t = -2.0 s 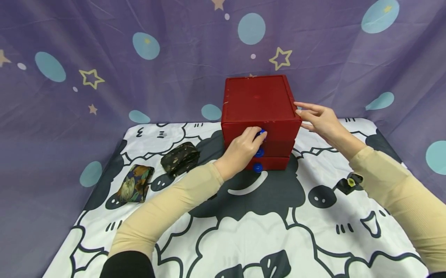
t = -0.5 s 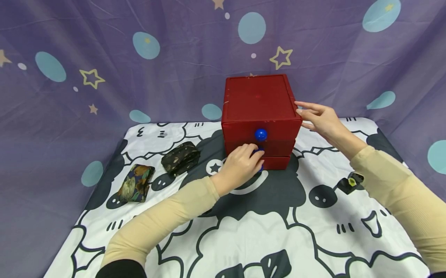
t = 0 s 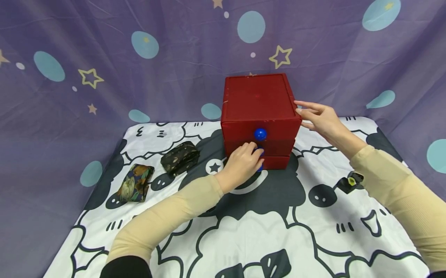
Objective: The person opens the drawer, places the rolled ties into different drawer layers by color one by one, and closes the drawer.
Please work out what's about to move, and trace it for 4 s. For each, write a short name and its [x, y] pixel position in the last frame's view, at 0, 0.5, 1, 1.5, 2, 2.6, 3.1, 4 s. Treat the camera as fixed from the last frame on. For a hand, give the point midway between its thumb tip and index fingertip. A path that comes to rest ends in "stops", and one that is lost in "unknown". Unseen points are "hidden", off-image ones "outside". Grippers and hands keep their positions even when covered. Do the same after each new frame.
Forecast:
left hand: [257, 154] [255, 153] [256, 153] [256, 152] [256, 155] [257, 159] [257, 161] [260, 167]

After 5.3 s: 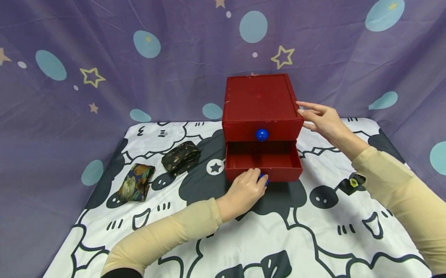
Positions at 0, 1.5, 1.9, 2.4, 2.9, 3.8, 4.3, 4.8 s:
red drawer with blue knob: [263, 162] [263, 167] [264, 170] stops
left hand: [261, 179] [262, 190] [262, 194] [262, 196] [262, 196] [257, 201] [248, 210] [230, 216]

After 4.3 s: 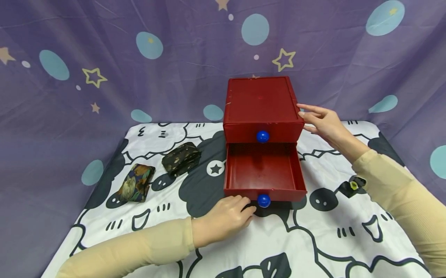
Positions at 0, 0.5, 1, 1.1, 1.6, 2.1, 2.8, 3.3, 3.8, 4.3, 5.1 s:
left hand: [249, 211] [230, 217] [214, 207] [211, 205] [203, 192] [197, 181] [191, 166] [186, 156] [182, 150] [176, 147] [174, 153]

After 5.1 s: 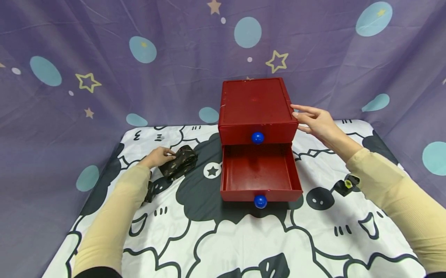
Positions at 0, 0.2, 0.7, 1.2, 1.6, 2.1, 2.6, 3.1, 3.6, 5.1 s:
black floral rolled tie: [178, 161] [178, 162] [179, 163] [179, 164] [180, 165] [181, 165] [182, 166] [183, 166] [185, 165] [194, 162]
left hand: [171, 156] [171, 157] [172, 159] [173, 160] [174, 162] [175, 161] [176, 165] [177, 164] [178, 163] [188, 159]

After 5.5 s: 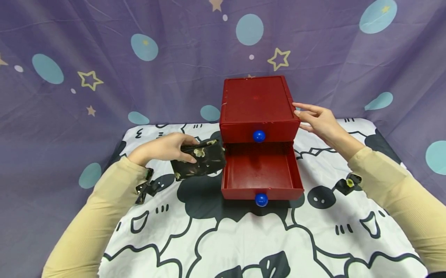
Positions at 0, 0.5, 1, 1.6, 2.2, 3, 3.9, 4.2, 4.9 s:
black floral rolled tie: [199, 160] [209, 159] [224, 160] [237, 163] [249, 165] [254, 170] stops
left hand: [193, 155] [204, 155] [220, 155] [234, 157] [246, 156] [252, 162] [252, 163] [250, 163] [247, 162]

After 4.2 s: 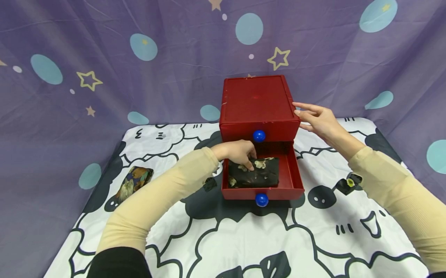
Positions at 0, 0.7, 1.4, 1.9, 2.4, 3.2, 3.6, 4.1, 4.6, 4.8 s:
left hand: [250, 163] [247, 162] [248, 158] [246, 159] [247, 165] [254, 184] [259, 194] [260, 206] stops

